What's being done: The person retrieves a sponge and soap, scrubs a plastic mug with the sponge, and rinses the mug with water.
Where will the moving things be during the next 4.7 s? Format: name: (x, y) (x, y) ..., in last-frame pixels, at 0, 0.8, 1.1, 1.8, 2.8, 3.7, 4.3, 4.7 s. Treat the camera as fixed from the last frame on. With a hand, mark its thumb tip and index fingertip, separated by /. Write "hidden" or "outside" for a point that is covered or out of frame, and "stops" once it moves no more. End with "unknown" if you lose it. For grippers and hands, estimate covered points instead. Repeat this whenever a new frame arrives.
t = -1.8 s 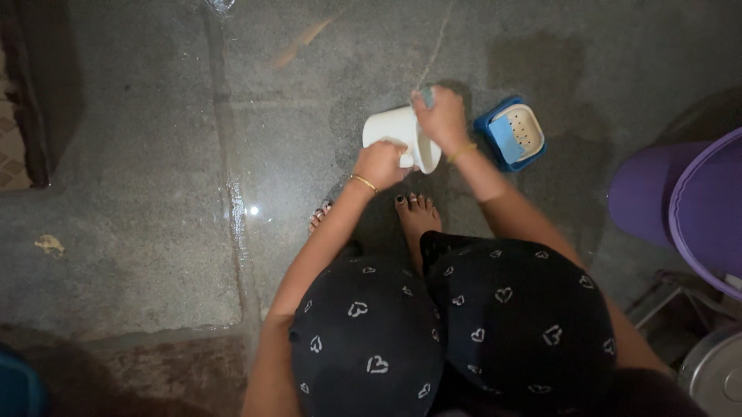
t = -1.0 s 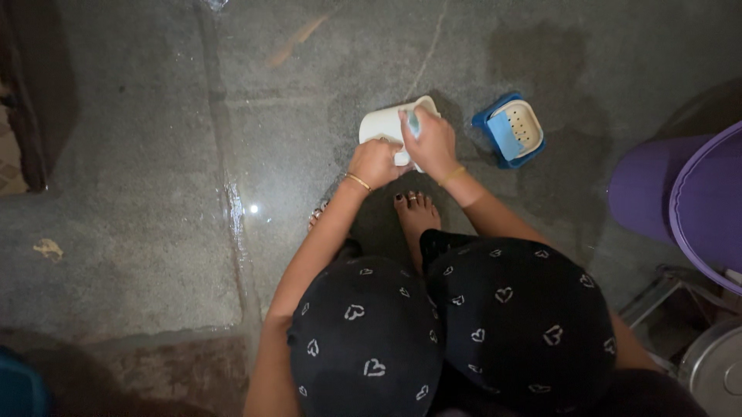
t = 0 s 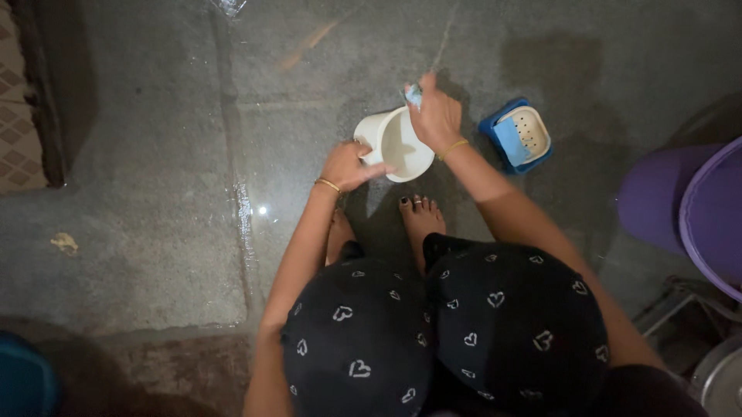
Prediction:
white plastic mug: (394, 142) (401, 148) (398, 143) (403, 139) (400, 140) (398, 138) (404, 140) (410, 139)
blue-green scrub sponge: (414, 96) (388, 114) (385, 114) (440, 109) (427, 115) (416, 109) (434, 140) (420, 170)
left hand: (391, 171)/(362, 166) (386, 160)/(384, 148) (386, 160)/(382, 147) (392, 160)/(383, 148) (391, 160)/(382, 144) (388, 173)/(377, 137) (388, 180)/(383, 142) (388, 167)/(385, 143)
right hand: (405, 93)/(420, 92) (394, 120)/(385, 103) (383, 125)/(373, 110) (442, 118)/(448, 107) (427, 124)/(428, 114) (418, 112)/(414, 106) (448, 148)/(436, 132) (423, 190)/(412, 167)

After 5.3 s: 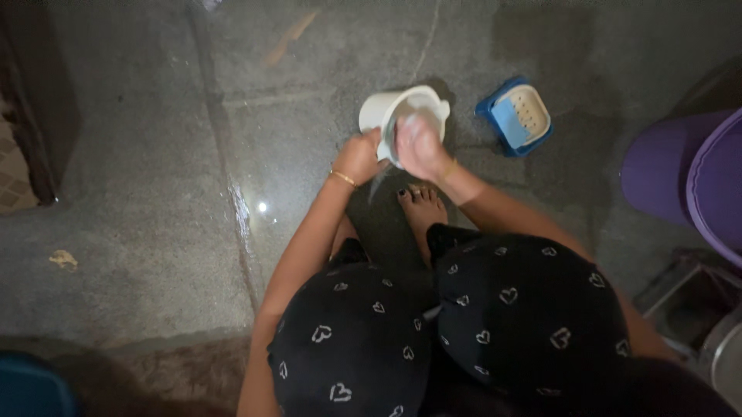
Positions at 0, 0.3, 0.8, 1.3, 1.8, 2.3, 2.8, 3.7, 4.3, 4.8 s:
white plastic mug: (401, 118) (405, 133) (406, 133) (400, 137) (396, 141) (398, 140) (405, 133) (403, 133) (400, 140) (407, 140)
blue-green scrub sponge: (405, 130) (399, 149) (383, 149) (385, 140) (383, 154) (388, 144) (409, 118) hidden hidden hidden
left hand: (387, 160)/(380, 136) (382, 157)/(381, 140) (386, 163)/(382, 145) (381, 163)/(379, 141) (379, 166)/(376, 148) (384, 169)/(378, 146) (390, 162)/(377, 134) (380, 161)/(375, 131) (376, 169)/(374, 151) (383, 166)/(380, 145)
right hand: (400, 150)/(402, 140) (402, 150)/(399, 145) (383, 160)/(379, 146) (392, 154)/(386, 145) (396, 164)/(393, 162) (397, 156)/(389, 147) (397, 146)/(398, 131) (399, 143)/(401, 140) (391, 154)/(394, 152) (388, 143)/(390, 139)

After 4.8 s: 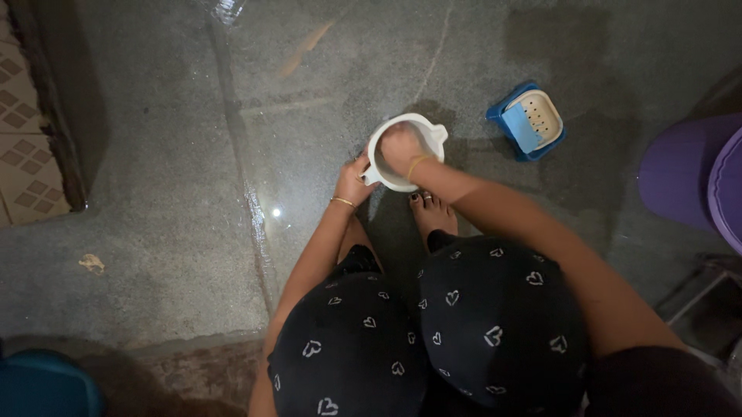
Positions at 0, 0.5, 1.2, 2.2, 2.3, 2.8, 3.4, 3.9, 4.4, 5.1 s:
white plastic mug: (405, 151) (406, 150) (399, 121) (383, 145) (398, 130) (405, 143) (400, 140) (409, 134) (399, 130) (385, 133)
blue-green scrub sponge: hidden hidden (404, 118) (377, 155) (374, 159) (400, 147) (406, 143) (399, 169) (382, 168) (384, 174)
left hand: (381, 177)/(377, 156) (383, 178)/(379, 153) (366, 135)/(379, 95) (364, 108)/(337, 81) (381, 119)/(367, 113) (392, 130)/(406, 115) (405, 126)/(410, 118) (389, 118)/(405, 105) (374, 118)/(388, 98) (341, 89)/(378, 82)
right hand: (387, 152)/(388, 148) (392, 156)/(394, 151) (411, 147)/(405, 127) (367, 175)/(373, 168) (370, 168)/(368, 163) (409, 180)/(395, 148) (405, 154)/(407, 149) (414, 181)/(397, 163) (385, 184)/(378, 157) (401, 183)/(399, 183)

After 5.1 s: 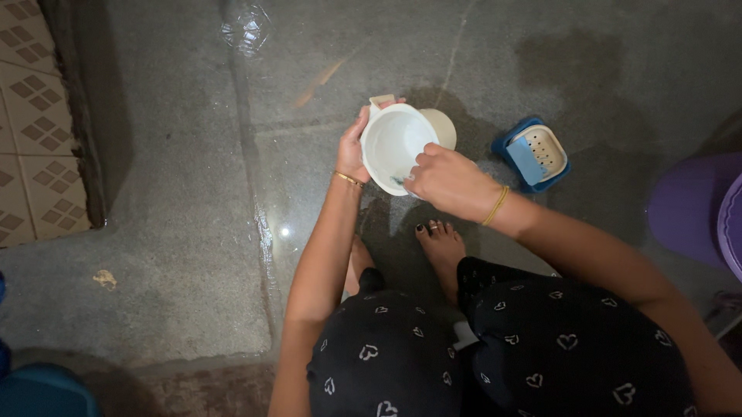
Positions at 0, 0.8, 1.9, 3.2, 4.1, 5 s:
white plastic mug: (403, 146) (412, 131) (424, 148) (399, 134) (412, 152) (444, 154)
blue-green scrub sponge: (405, 182) (381, 132) (405, 187) (419, 140) (391, 152) (425, 187)
left hand: (362, 106)/(397, 100) (357, 117)/(380, 106) (377, 133)/(393, 126) (382, 179)/(378, 146) (405, 190)/(403, 182) (422, 170)/(412, 163)
right hand: (422, 190)/(419, 191) (378, 179)/(379, 144) (406, 200)/(405, 177) (433, 158)/(434, 152) (386, 181)/(389, 153) (426, 203)/(425, 174)

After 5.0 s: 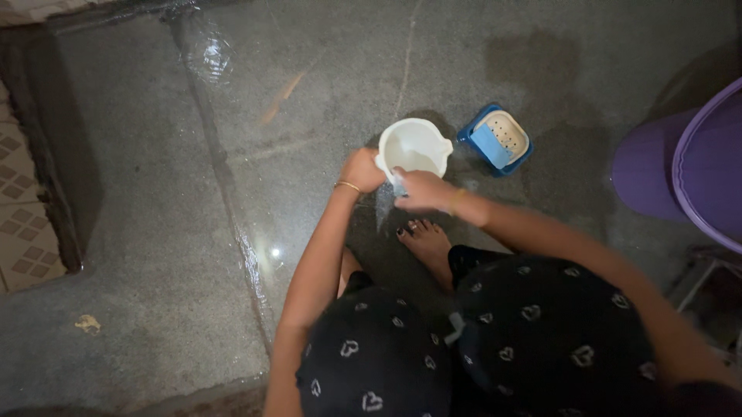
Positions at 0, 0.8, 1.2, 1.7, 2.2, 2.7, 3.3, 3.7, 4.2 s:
white plastic mug: (413, 151) (393, 160) (394, 164) (382, 163) (387, 166) (399, 156) (401, 160) stops
blue-green scrub sponge: (399, 185) (401, 152) (399, 197) (373, 197) (391, 191) (380, 174) hidden hidden hidden
left hand: (393, 168)/(383, 163) (375, 147)/(375, 138) (364, 147)/(366, 135) (346, 136)/(357, 133) (364, 137)/(377, 140) (371, 139)/(378, 136) (373, 142)/(379, 141) (374, 142)/(382, 142) (378, 147)/(383, 136)
right hand: (402, 200)/(397, 172) (417, 182)/(409, 168) (398, 209)/(390, 189) (381, 195)/(379, 189) (381, 206)/(384, 191) (379, 173)/(377, 177) (396, 180)/(400, 176) (390, 180)/(394, 177) (390, 178)/(393, 171)

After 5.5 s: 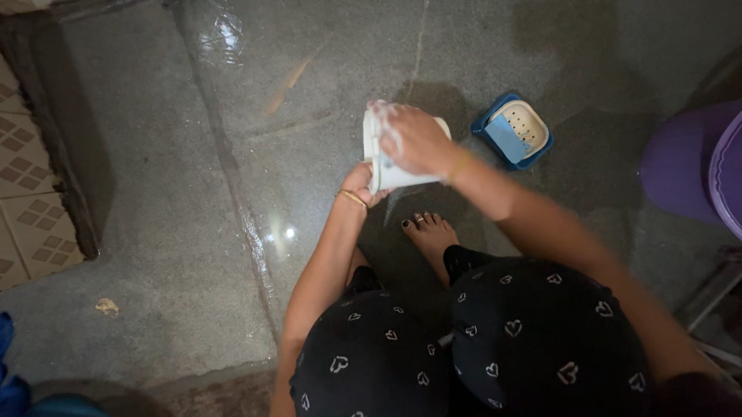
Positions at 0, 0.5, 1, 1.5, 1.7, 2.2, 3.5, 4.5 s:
white plastic mug: (402, 153) (368, 151) (360, 172) (412, 177) (416, 159) (366, 111) (377, 143) (372, 142)
blue-green scrub sponge: (386, 141) (432, 145) (404, 131) (393, 123) (409, 103) (410, 131) (404, 130) (395, 134)
left hand: (381, 162)/(389, 156) (344, 136)/(370, 128) (340, 128)/(367, 126) (394, 159)/(402, 175) (401, 181)/(397, 198) (374, 138)/(385, 144) (362, 172)/(357, 138) (358, 130)/(355, 141)
right hand: (385, 126)/(376, 95) (390, 108)/(383, 117) (399, 135)/(395, 126) (395, 130)/(382, 120) (410, 113)/(404, 107) (403, 117)/(399, 107) (413, 143)/(405, 136) (397, 137)/(395, 130)

